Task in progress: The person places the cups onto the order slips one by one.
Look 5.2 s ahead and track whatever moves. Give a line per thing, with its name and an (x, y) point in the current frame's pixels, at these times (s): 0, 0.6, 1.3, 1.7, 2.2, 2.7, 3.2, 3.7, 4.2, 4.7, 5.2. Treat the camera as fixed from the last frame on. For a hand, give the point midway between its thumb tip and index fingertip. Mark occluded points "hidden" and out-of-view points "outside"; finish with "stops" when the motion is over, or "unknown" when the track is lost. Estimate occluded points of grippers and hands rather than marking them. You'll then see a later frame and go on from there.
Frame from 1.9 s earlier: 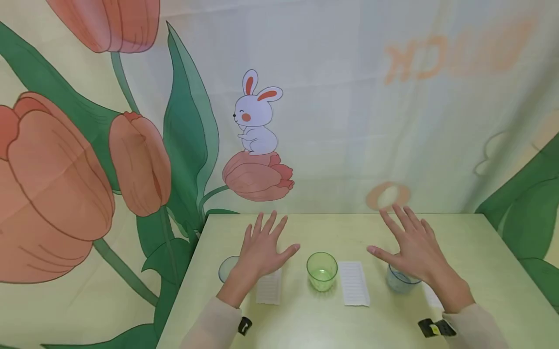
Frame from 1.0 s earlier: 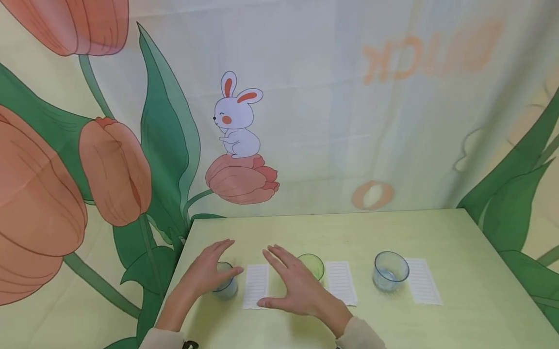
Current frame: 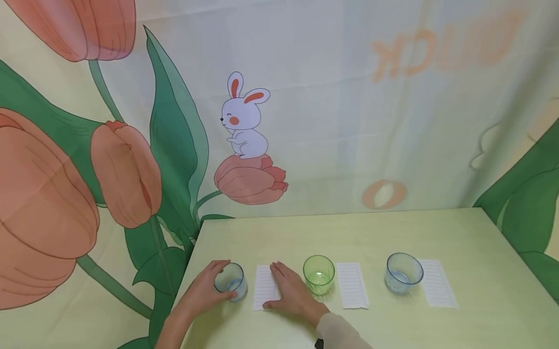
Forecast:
blue translucent cup: (231, 281) (230, 282) (230, 282) (237, 275) (255, 273) (258, 278) (258, 278) (258, 279) stops
left hand: (239, 268) (238, 268) (237, 269) (244, 262) (260, 260) (263, 264) (262, 264) (262, 264) (263, 260) (266, 247) (288, 231)

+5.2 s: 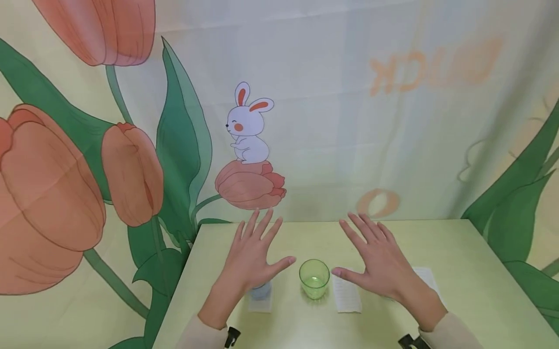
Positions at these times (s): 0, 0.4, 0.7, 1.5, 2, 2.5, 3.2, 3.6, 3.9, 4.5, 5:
green translucent cup: (314, 278) (314, 278) (314, 278) (314, 278) (314, 278) (317, 276) (317, 276) (317, 276) (318, 278) (334, 275) (340, 276)
right hand: (332, 240) (352, 234) (353, 233) (337, 261) (336, 275) stops

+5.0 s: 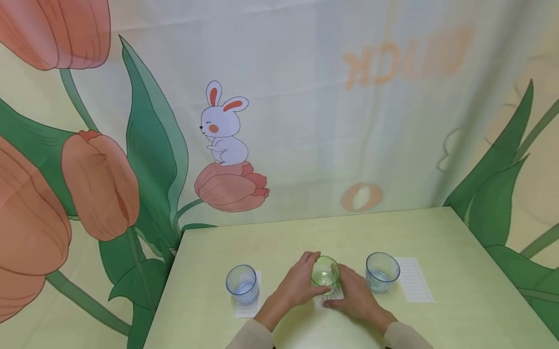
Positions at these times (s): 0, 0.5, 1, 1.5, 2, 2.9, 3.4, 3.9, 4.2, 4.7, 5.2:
right hand: (324, 273) (323, 273) (322, 275) (323, 274) (326, 267) (337, 242) (346, 238) (373, 232) (390, 236) (403, 258) (403, 268)

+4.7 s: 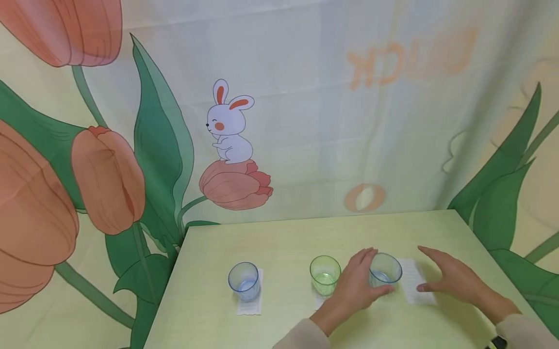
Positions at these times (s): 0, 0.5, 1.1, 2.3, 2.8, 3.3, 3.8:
blue translucent cup: (384, 272) (385, 273) (385, 273) (386, 272) (400, 272) (408, 271) (413, 271)
left hand: (376, 260) (380, 261) (380, 259) (378, 260) (391, 260) (397, 259) (402, 259)
right hand: (405, 260) (406, 270) (396, 271) (397, 273) (398, 275) (400, 275) (403, 273)

